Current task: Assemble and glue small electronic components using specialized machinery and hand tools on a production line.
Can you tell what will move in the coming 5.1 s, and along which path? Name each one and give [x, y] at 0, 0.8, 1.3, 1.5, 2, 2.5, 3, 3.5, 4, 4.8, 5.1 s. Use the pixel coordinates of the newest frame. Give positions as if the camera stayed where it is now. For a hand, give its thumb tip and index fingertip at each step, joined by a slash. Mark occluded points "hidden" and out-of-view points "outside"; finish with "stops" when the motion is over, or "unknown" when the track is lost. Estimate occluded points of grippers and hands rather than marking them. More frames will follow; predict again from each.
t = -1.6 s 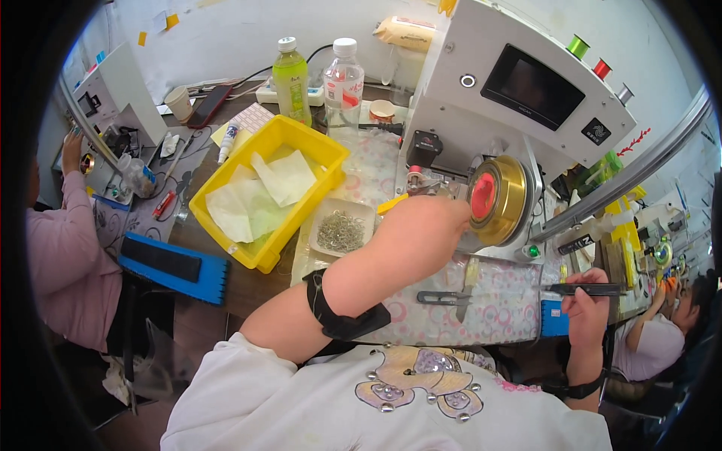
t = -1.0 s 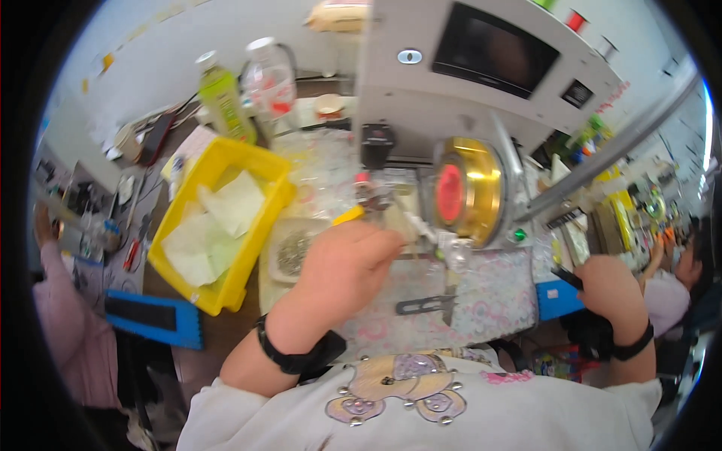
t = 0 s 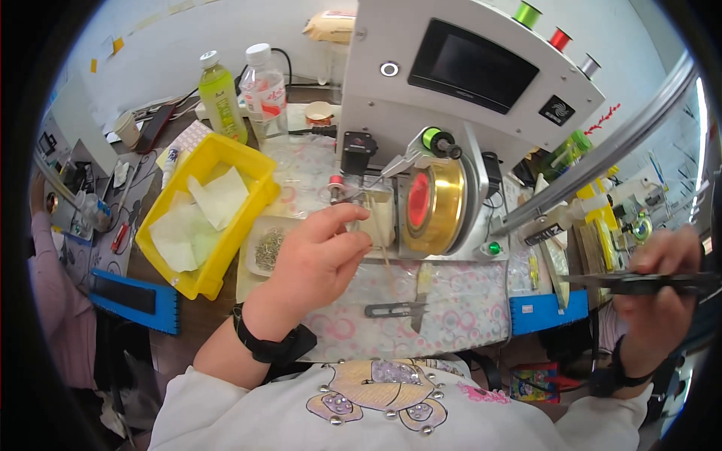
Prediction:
black utility knife: [643, 282] [455, 180] [460, 161] [462, 153] [482, 156] [476, 297] stops
small metal piece with green thread: hidden [384, 235] hidden hidden hidden hidden hidden [379, 194] [381, 177] hidden hidden
left hand: [361, 247]/[366, 241] [368, 260]/[381, 243] [372, 251]/[379, 239] [373, 250]/[379, 237] [373, 260]/[381, 248] [187, 153]/[190, 143] [312, 208]/[319, 185] [337, 232]/[326, 205] [367, 178]/[366, 170] [358, 217]/[360, 211] [360, 214]/[361, 211]
right hand: [665, 291]/[667, 261] [436, 193]/[433, 165] [415, 182]/[416, 160] [405, 185]/[403, 163] [437, 187]/[438, 157] [489, 301]/[488, 291] [373, 218]/[367, 219] [387, 183]/[383, 187] [389, 180]/[383, 182] [451, 290]/[440, 263] [621, 224]/[641, 226]

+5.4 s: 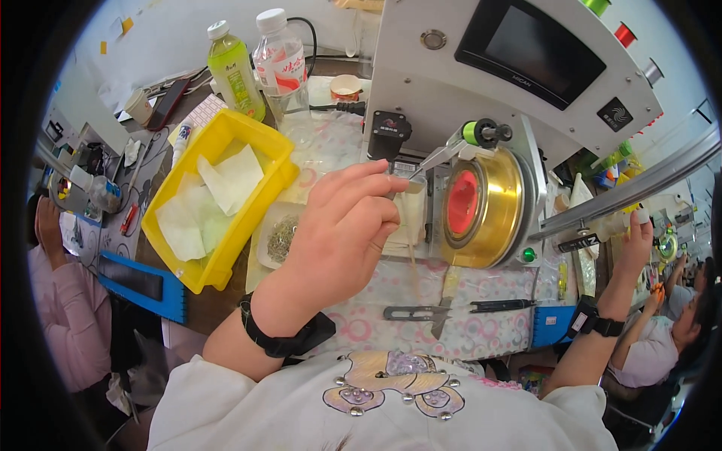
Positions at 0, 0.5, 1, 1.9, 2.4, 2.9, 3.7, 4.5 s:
black utility knife: [500, 306] [500, 306] [500, 306] [500, 306] [500, 306] [500, 306] [493, 304] [542, 241]
white needle-tip glue bottle: [641, 216] [613, 263] [532, 256] [524, 256] [465, 290] [687, 246] hidden hidden
left hand: [386, 220]/[386, 220] [384, 225]/[385, 217] [392, 222]/[393, 218] [391, 221]/[391, 217] [387, 220]/[390, 217] [370, 211]/[367, 214] [360, 205]/[355, 208] [387, 217]/[386, 216]
right hand: [636, 212]/[636, 206] [623, 279]/[634, 225] [509, 301]/[534, 239] [475, 291]/[490, 258] [448, 319]/[477, 272] [680, 240]/[694, 240] [512, 313]/[508, 302] [560, 269]/[580, 225]

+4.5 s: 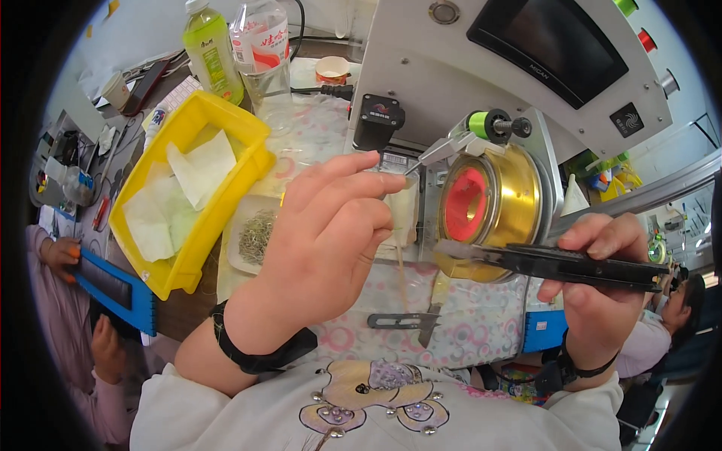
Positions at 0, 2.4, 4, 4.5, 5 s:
black utility knife: [564, 265] [491, 285] [497, 290] [496, 291] [490, 320]
right hand: [578, 296]/[598, 243] [461, 329]/[509, 269] [471, 337]/[519, 276] [454, 338]/[499, 273] [499, 326]/[500, 316]

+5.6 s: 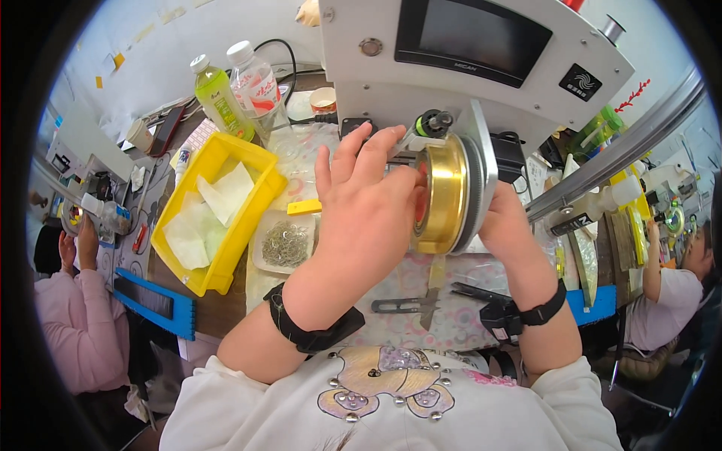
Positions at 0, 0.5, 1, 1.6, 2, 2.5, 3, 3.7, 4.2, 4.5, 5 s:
small metal piece with green thread: hidden hidden [518, 279] [508, 261] [508, 271] [503, 283] [499, 284] [496, 287] [511, 284] stops
left hand: [406, 190]/[408, 182] [389, 209]/[386, 186] [494, 290]/[495, 283] [487, 272]/[484, 268] [475, 273]/[489, 266] [467, 297]/[492, 281] [463, 284]/[487, 278] [470, 289]/[479, 277] [473, 290]/[491, 282] [489, 297]/[491, 289] [473, 296]/[485, 291]
right hand: [451, 205]/[445, 188] [503, 215]/[509, 206] [530, 295]/[538, 290] [514, 278]/[555, 282] [516, 274]/[576, 243] [504, 302]/[535, 234] [505, 309]/[531, 217] [508, 287]/[531, 267] [511, 284]/[527, 270] [522, 283]/[537, 274] [525, 289]/[525, 280]

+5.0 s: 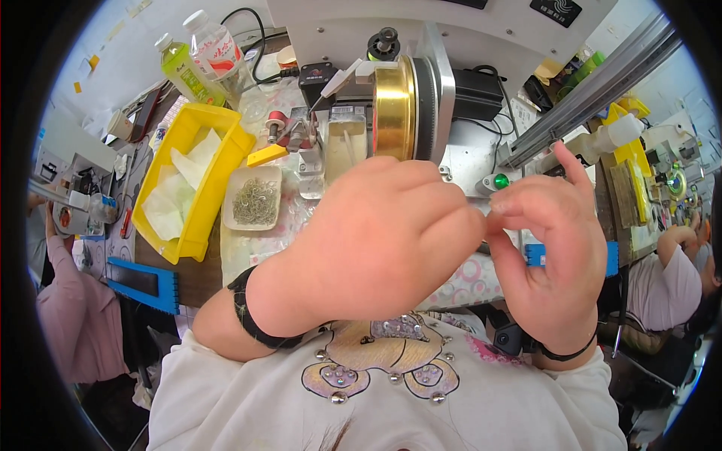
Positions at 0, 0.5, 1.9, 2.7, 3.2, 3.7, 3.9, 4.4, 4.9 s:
yellow lighter: hidden [556, 214] [556, 214] [556, 214] [556, 214] [556, 214] [556, 214] [556, 226] [555, 245]
small metal piece with green thread: [487, 221] [481, 238] [368, 185] [435, 326] [472, 299] [664, 226] [661, 229] [637, 232] [636, 240]
left hand: [446, 236]/[457, 228] [445, 241]/[456, 234] [343, 186]/[339, 191] [400, 319]/[392, 317] [440, 320]/[437, 307] [491, 281]/[503, 264] [515, 256]/[530, 244] [549, 229]/[555, 223] [557, 261]/[551, 244]
right hand: [510, 228]/[503, 209] [527, 255]/[547, 174] [539, 147]/[565, 135] [485, 341]/[504, 314] [486, 294]/[491, 290] [667, 226]/[660, 218] [664, 229]/[659, 222] [641, 233]/[637, 226] [632, 244]/[638, 240]

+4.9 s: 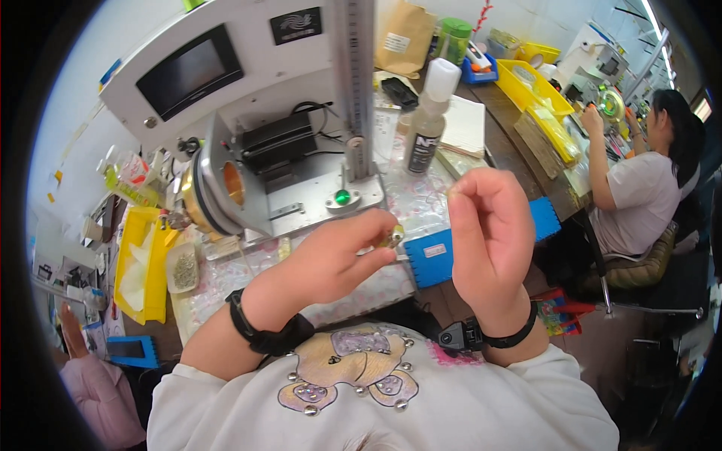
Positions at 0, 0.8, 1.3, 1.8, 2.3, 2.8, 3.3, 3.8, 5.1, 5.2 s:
yellow lighter: [391, 237] [185, 282] [177, 276] [185, 267] [156, 269] [184, 299] [175, 279] [193, 286] [182, 268] [188, 263]
small metal piece with green thread: [450, 192] [200, 250] [189, 253] [191, 253] [208, 254] [201, 273] [208, 267] [208, 266] [215, 253] [222, 252]
left hand: [392, 252]/[390, 237] [207, 309]/[208, 285] [169, 282]/[203, 292] [180, 275]/[208, 284] [156, 283]/[184, 263] [203, 279]/[188, 273] [195, 276]/[179, 257] [205, 272]/[195, 270] [191, 279]/[199, 262] [200, 267]/[204, 259]
right hand: [448, 199]/[453, 191] [211, 251]/[188, 248] [202, 260]/[178, 254] [206, 257]/[177, 251] [220, 261]/[193, 256] [216, 270]/[190, 264] [221, 267]/[197, 263] [228, 267]/[203, 263] [222, 257]/[207, 251] [232, 261]/[215, 253]

